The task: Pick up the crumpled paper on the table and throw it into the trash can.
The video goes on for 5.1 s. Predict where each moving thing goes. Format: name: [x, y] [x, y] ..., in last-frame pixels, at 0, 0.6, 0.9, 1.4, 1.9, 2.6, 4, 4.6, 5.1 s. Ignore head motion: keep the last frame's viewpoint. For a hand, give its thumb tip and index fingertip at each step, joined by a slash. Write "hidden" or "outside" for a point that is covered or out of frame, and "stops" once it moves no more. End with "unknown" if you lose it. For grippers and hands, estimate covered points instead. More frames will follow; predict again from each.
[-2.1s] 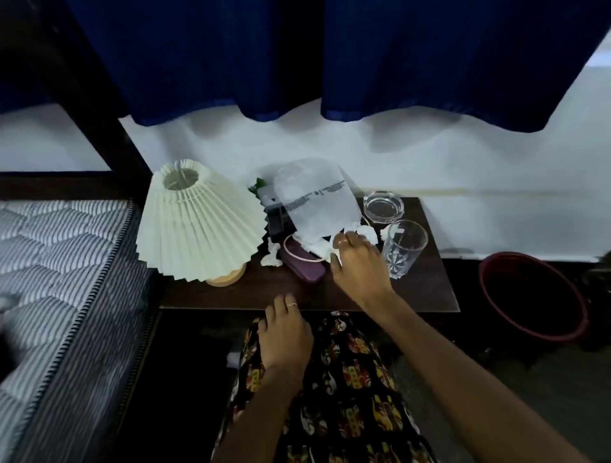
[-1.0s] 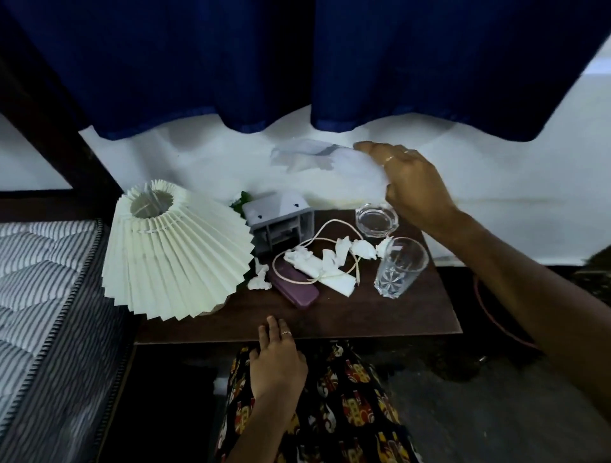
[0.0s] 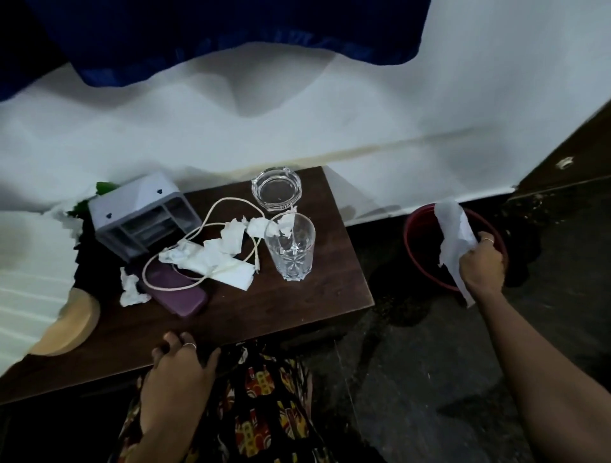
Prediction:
white paper bag with grey stripe: [455, 243] [427, 257] stops
crumpled white paper: [227, 239] [227, 239] [222, 240] [214, 241] [418, 197] [437, 254] hidden hidden hidden
crumpled white paper: [285, 222] [285, 222] [285, 222] [285, 222] [285, 222] [285, 222] [320, 214] [437, 246] hidden
left hand: [217, 348]/[188, 340] [216, 341]/[185, 329] [216, 347]/[183, 329] [213, 347]/[183, 329] [221, 342]/[206, 325] [237, 344]/[208, 354] [232, 331]/[204, 320] [230, 367]/[204, 364] [234, 345]/[207, 346]
right hand: [475, 255]/[483, 238] [378, 148]/[370, 136] [182, 236]/[182, 216] [212, 236]/[209, 231] [424, 191]/[423, 188] [468, 243]/[466, 248] [308, 231]/[318, 229] [450, 241]/[448, 240] [401, 151]/[400, 146]

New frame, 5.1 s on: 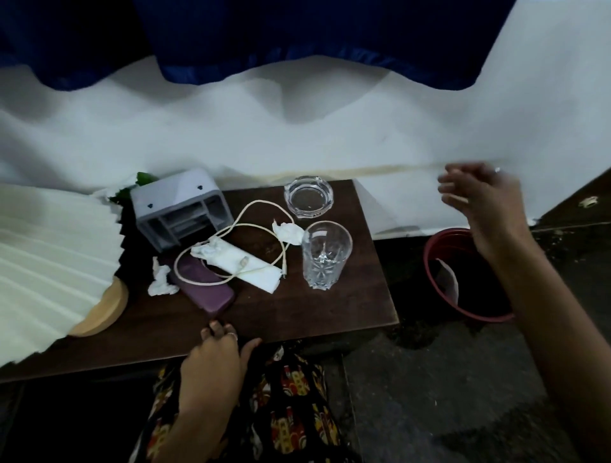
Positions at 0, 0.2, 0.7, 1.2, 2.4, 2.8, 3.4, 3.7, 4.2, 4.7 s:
crumpled white paper: [288, 232] [288, 232] [274, 230] [281, 229] [477, 267] hidden hidden hidden hidden hidden
crumpled white paper: [207, 249] [207, 249] [207, 249] [207, 249] [207, 249] [207, 249] [207, 249] [209, 253] [213, 219] [482, 250]
left hand: [257, 348]/[229, 345] [254, 334]/[228, 321] [244, 338]/[226, 320] [245, 338]/[227, 323] [264, 338]/[236, 337] [262, 336]/[235, 329] [226, 342]/[226, 323] [225, 338]/[227, 325] [218, 342]/[229, 321] [254, 338]/[236, 326]
right hand: [448, 173]/[448, 169] [316, 157]/[309, 157] [263, 232]/[271, 222] [273, 225]/[272, 211] [485, 261]/[487, 264] [477, 223]/[475, 224] [211, 240]/[200, 230] [220, 262]/[198, 249] [224, 212]/[215, 206] [491, 247]/[493, 246]

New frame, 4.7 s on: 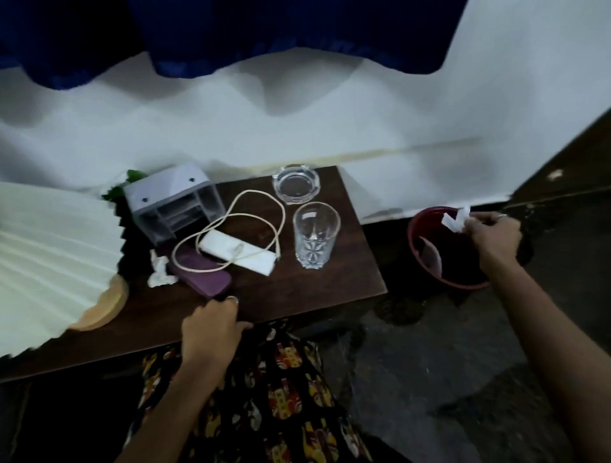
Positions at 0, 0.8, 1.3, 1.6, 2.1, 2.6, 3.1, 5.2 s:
crumpled white paper: [160, 271] [160, 271] [160, 271] [160, 271] [156, 279] [287, 197] [472, 229] hidden
left hand: [253, 317]/[236, 308] [254, 316]/[235, 303] [223, 328]/[231, 303] [211, 335]/[226, 303] [207, 330]/[226, 301] [223, 327]/[228, 305] [226, 333]/[229, 313] unknown
right hand: [464, 216]/[465, 216] [467, 207]/[464, 201] [304, 174]/[291, 171] [170, 284]/[150, 267] [195, 280]/[175, 281] [300, 201]/[285, 186] [462, 227]/[466, 230] unknown

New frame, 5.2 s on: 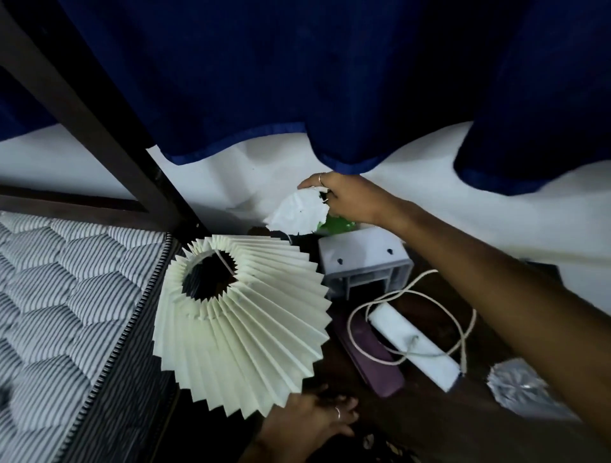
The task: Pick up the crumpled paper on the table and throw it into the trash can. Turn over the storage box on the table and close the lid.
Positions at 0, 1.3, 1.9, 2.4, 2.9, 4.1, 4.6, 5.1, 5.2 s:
grey plastic storage box: [365, 263] [365, 263] [365, 263] [365, 263] [397, 271] [404, 268] stops

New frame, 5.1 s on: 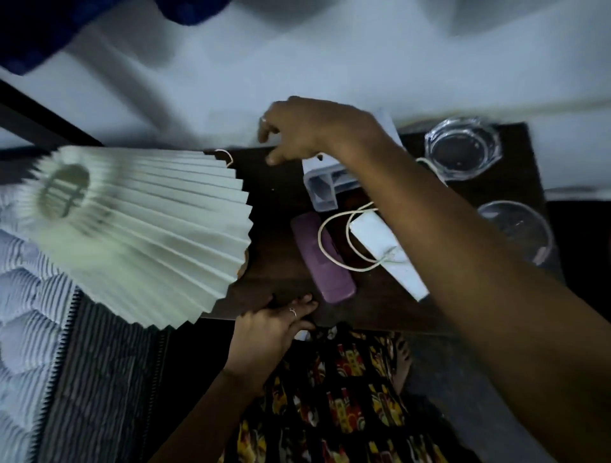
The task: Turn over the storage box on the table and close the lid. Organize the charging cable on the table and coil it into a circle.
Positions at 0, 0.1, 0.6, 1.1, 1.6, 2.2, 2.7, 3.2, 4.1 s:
grey plastic storage box: [351, 167] [351, 167] [350, 156] [339, 153] [324, 162] [334, 140] [332, 137] [330, 143] [330, 143]
left hand: [313, 320]/[317, 302] [314, 324]/[318, 304] [314, 315]/[318, 287] [319, 334]/[321, 307] [319, 340]/[321, 314] [313, 314]/[320, 285] [315, 319]/[320, 290] stops
right hand: [272, 161]/[268, 138] [292, 176]/[284, 133] [365, 147]/[326, 121] [326, 126]/[315, 116] [296, 180]/[297, 146] [330, 163]/[306, 131] [334, 162]/[308, 122] [390, 199]/[363, 185] [392, 178]/[363, 147]

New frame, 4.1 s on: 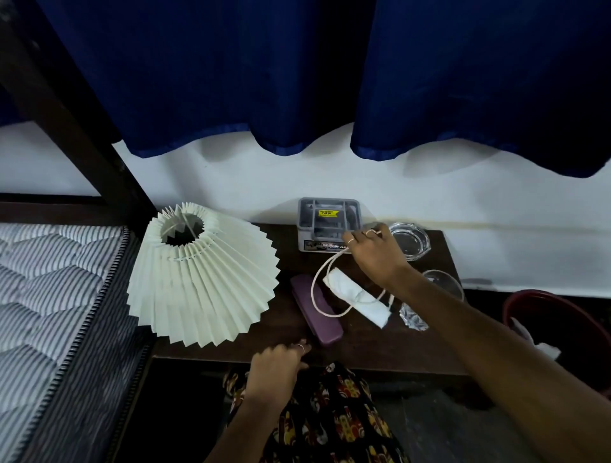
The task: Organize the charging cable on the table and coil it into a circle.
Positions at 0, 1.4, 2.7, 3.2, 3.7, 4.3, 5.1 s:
white charging cable: [349, 279] outside outside outside outside outside outside
left hand: [308, 357]/[312, 335] outside [474, 399]/[483, 371] [471, 454]/[498, 418] outside outside outside
right hand: [367, 253]/[349, 232] outside outside outside [565, 450]/[536, 437] outside outside

